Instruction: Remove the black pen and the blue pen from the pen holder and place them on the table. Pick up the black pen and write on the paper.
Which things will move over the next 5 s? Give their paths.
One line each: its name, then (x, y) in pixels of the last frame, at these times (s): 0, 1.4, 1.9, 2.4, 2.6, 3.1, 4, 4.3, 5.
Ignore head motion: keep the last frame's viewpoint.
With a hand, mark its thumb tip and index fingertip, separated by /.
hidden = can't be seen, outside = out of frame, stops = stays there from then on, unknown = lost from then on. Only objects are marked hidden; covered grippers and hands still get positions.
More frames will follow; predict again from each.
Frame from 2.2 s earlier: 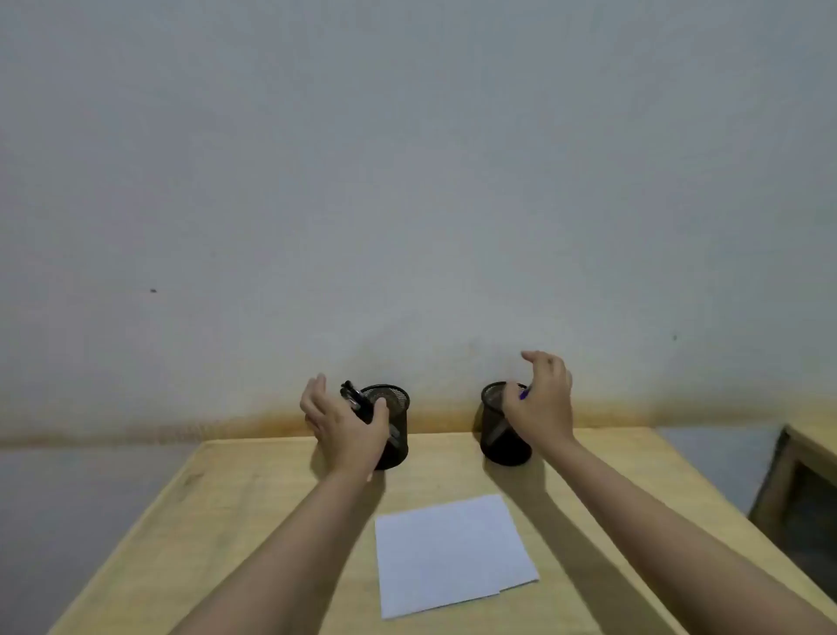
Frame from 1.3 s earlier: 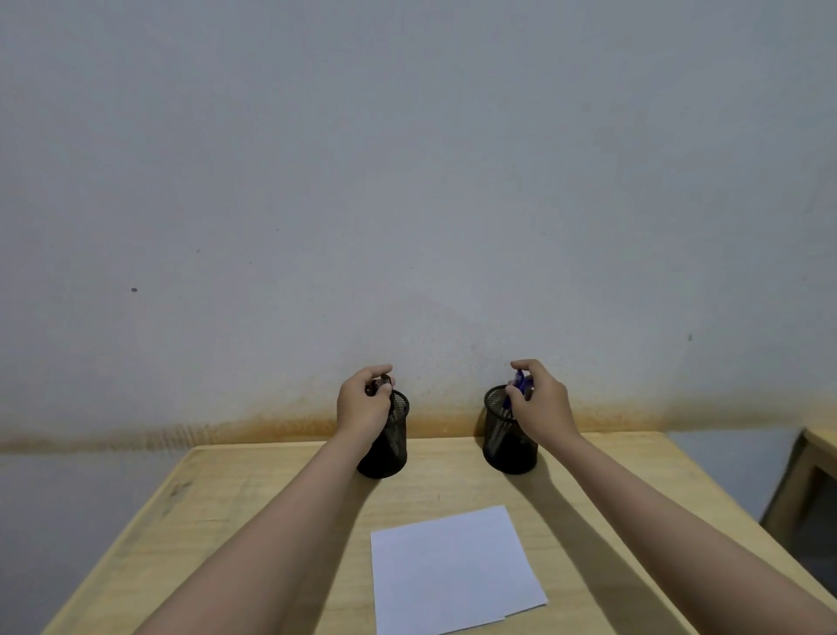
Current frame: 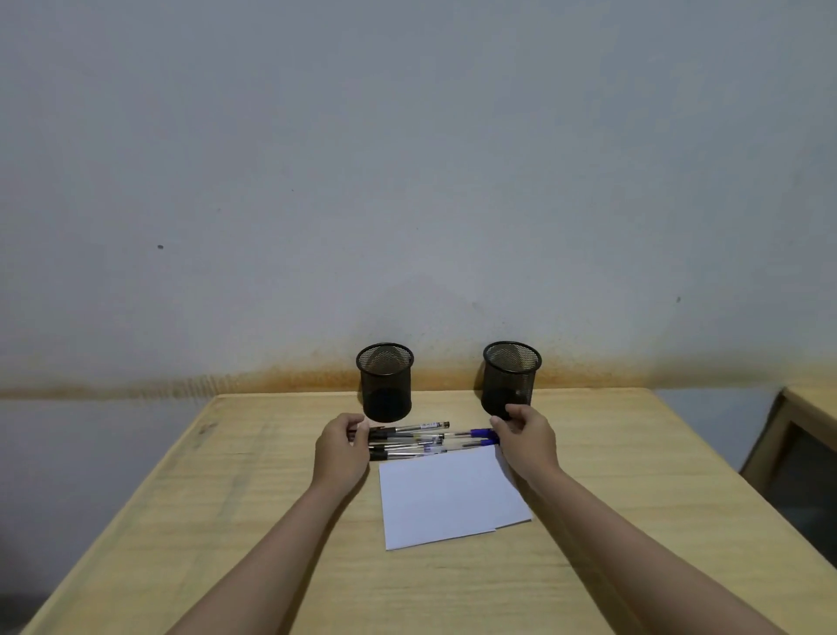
black gel pen: hidden (389, 452) (431, 453) (454, 444) (561, 404) (485, 434) (456, 447) (453, 442) (441, 453)
blue gel pens: (468, 439) (486, 459) stops
clear pen cap with black clip: hidden (353, 458) (387, 483) (410, 488) (399, 504) (320, 482) stops
left hand: (364, 424)/(364, 418) (398, 501)/(396, 478) (387, 487)/(393, 472) (424, 476)/(430, 466) (389, 506)/(404, 506) (317, 483)/(315, 470) (420, 547)/(406, 488) (410, 537)/(404, 498) (406, 531)/(396, 485)
right hand: (496, 415)/(508, 405) (425, 434)/(415, 430) (449, 446)/(449, 428) (438, 435)/(433, 456) (542, 391)/(534, 405) (457, 436)/(459, 442) (419, 439)/(430, 448) (413, 441)/(424, 449) (407, 453)/(418, 460)

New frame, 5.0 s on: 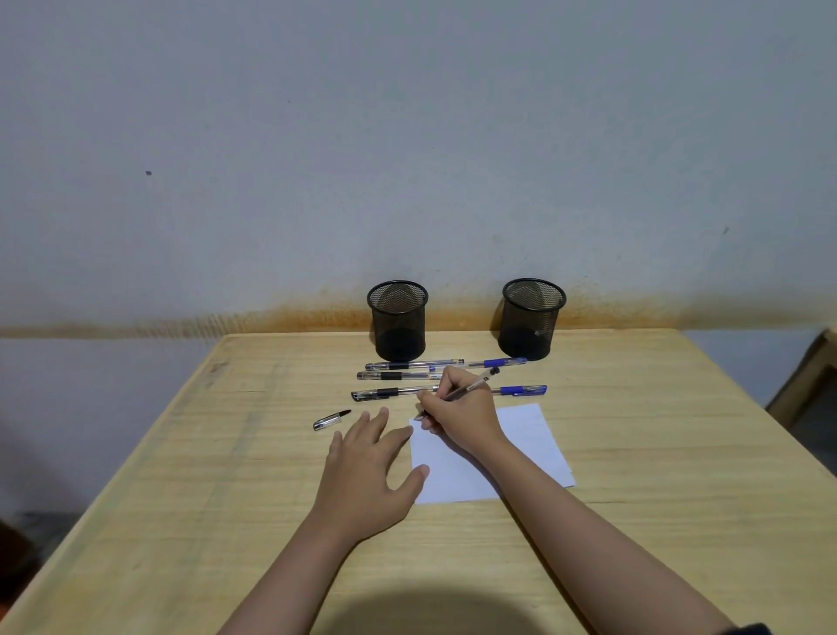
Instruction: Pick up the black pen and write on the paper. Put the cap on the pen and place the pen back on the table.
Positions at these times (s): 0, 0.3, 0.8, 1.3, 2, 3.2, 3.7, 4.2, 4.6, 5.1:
black gel pen: (458, 393) (457, 394) (459, 392) (460, 392) (461, 393) (454, 391) (437, 417) (427, 429) (391, 424) (302, 458)
clear pen cap with black clip: (331, 419) (331, 419) (331, 419) (331, 419) (331, 419) (337, 426) (364, 423) (370, 435) (350, 411) (319, 403)
left hand: (422, 467)/(411, 423) (422, 467)/(412, 419) (423, 466)/(412, 418) (423, 466)/(412, 419) (423, 465)/(412, 419) (340, 425)/(343, 420) (369, 431)/(378, 417) (368, 439)/(379, 430) (318, 429)/(305, 394) (276, 451)/(266, 414)
right hand: (423, 392)/(434, 399) (423, 395)/(434, 401) (425, 398)/(435, 403) (426, 396)/(436, 401) (428, 397)/(438, 401) (410, 389)/(420, 392) (399, 428)/(398, 414) (383, 439)/(388, 429) (357, 422)/(359, 415) (308, 439)/(303, 419)

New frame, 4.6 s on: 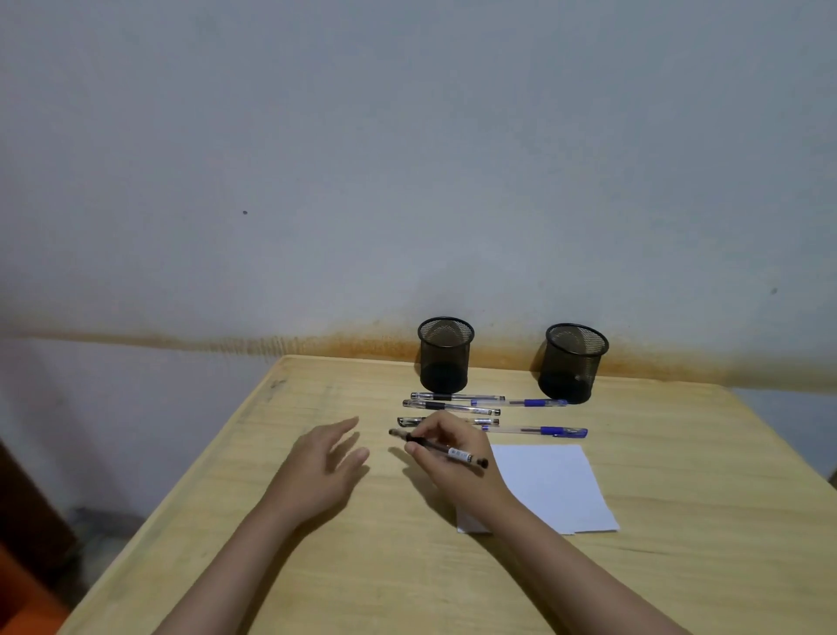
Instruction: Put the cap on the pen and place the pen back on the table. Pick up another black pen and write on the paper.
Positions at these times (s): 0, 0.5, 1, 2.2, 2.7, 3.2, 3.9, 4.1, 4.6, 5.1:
black gel pen: (439, 448) (352, 473) (353, 482) stops
black gel pen: (449, 422) (449, 422) (449, 422) (482, 421) (528, 419) (672, 376) (555, 419) (546, 428) (509, 423) (506, 424)
clear pen cap with black clip: (399, 433) (368, 425) (369, 439) stops
clear pen cap with black clip: (409, 422) (409, 422) hidden hidden (469, 426) (326, 410) (335, 446) stops
left hand: (369, 447)/(357, 414) (329, 464)/(319, 430) (328, 464)/(319, 431) (447, 436)/(455, 421) (467, 432)/(474, 428) (327, 418)/(332, 420) (433, 461)/(423, 430) (472, 496)/(458, 441) stops
right hand: (407, 444)/(409, 437) (358, 456)/(354, 437) (369, 444)/(370, 429) (493, 418)/(484, 411) (505, 416)/(505, 431) (631, 359)/(628, 365) (517, 414)/(520, 424) (507, 427)/(515, 432) (476, 421)/(483, 429) (473, 431)/(484, 434)

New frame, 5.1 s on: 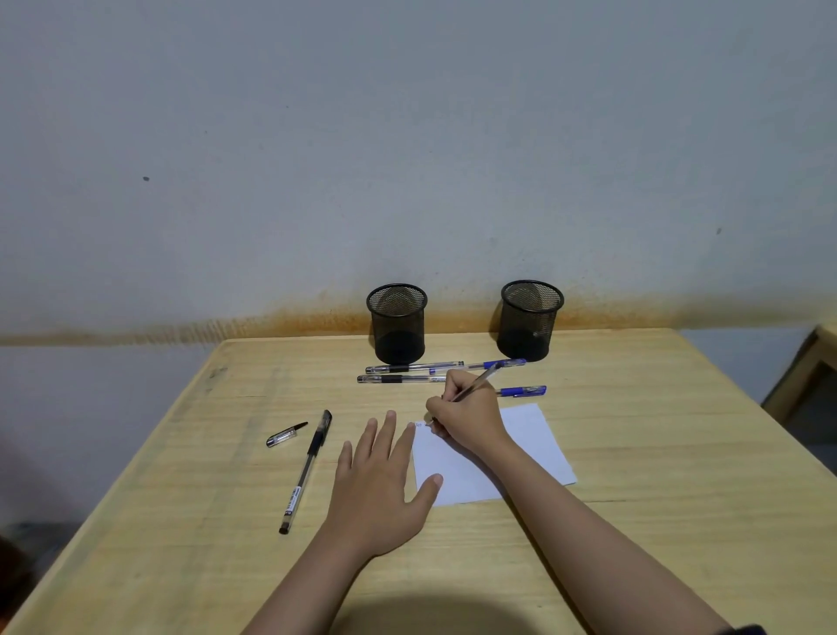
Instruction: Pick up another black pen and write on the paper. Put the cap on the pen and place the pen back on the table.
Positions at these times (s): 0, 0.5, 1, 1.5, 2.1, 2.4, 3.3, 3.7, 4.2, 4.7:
black gel pen: (467, 390) (468, 390) (471, 390) (474, 390) (476, 392) (478, 391) (489, 388) (455, 398) (448, 414) (449, 429)
clear pen cap with black clip: (285, 435) (285, 435) (285, 435) (285, 435) (285, 435) (285, 435) (285, 435) (287, 439) (361, 409) (381, 422)
left hand: (435, 472)/(412, 413) (435, 471)/(411, 414) (435, 472)/(411, 415) (436, 472)/(412, 414) (435, 473)/(411, 417) (435, 474)/(413, 416) (375, 426)/(366, 398) (285, 439)/(294, 438) (360, 417)/(367, 405) (376, 421)/(387, 415)
right hand: (433, 401)/(444, 404) (436, 399)/(445, 402) (439, 399)/(449, 403) (443, 398)/(451, 402) (447, 398)/(454, 403) (450, 398)/(457, 403) (441, 373)/(460, 387) (426, 389)/(419, 385) (411, 410)/(413, 404) (407, 428)/(411, 418)

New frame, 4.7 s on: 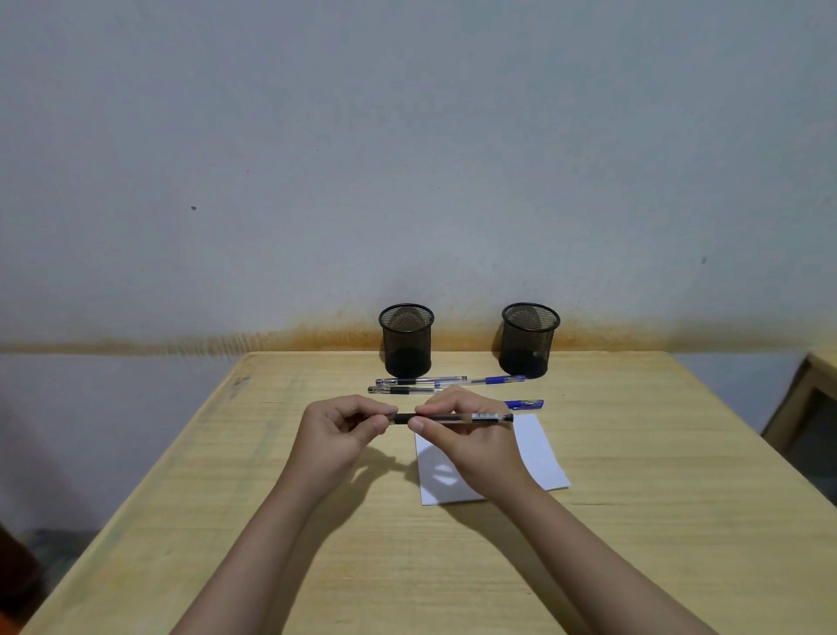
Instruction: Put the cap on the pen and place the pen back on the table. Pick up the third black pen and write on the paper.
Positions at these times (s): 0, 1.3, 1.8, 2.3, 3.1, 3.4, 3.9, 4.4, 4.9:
black gel pen: (447, 418) (352, 460) stops
black gel pen: (413, 389) (413, 389) (410, 388) (413, 389) (480, 422) (505, 415) (465, 422) (507, 403) (521, 393)
clear pen cap with black clip: (388, 418) (355, 420) (363, 420) stops
clear pen cap with black clip: (381, 389) (381, 389) (379, 389) (382, 387) (420, 428) (443, 431) (404, 415) (284, 447) (283, 451)
left hand: (384, 419)/(394, 413) (298, 459)/(293, 428) (297, 459)/(293, 430) (294, 462)/(294, 433) (418, 430)/(431, 429) (449, 435)/(453, 427) (404, 419)/(408, 413) (280, 442)/(285, 438) (401, 444)/(401, 418)
right hand: (411, 423)/(415, 413) (335, 442)/(348, 442) (408, 383)/(412, 381) (411, 382)/(414, 382) (486, 430)/(475, 416) (466, 419)/(461, 421) (423, 414)/(424, 414) (469, 401)/(467, 409) (474, 388)/(481, 397)

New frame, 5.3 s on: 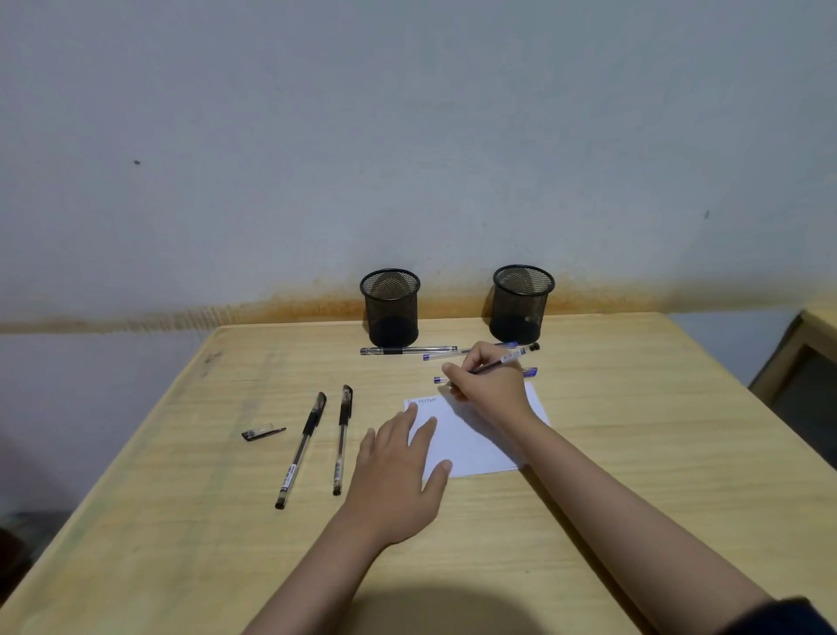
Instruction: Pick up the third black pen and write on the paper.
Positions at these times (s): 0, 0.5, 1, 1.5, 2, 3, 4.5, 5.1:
black gel pen: (492, 364) (480, 368) (481, 368) (482, 367) (486, 366) (490, 366) (499, 366) (522, 363)
right hand: (449, 366)/(466, 377) (449, 377)/(462, 380) (452, 379)/(465, 382) (454, 378)/(466, 382) (458, 377)/(471, 379) (463, 375)/(474, 379) (469, 376)/(481, 379) (482, 358)/(497, 365)

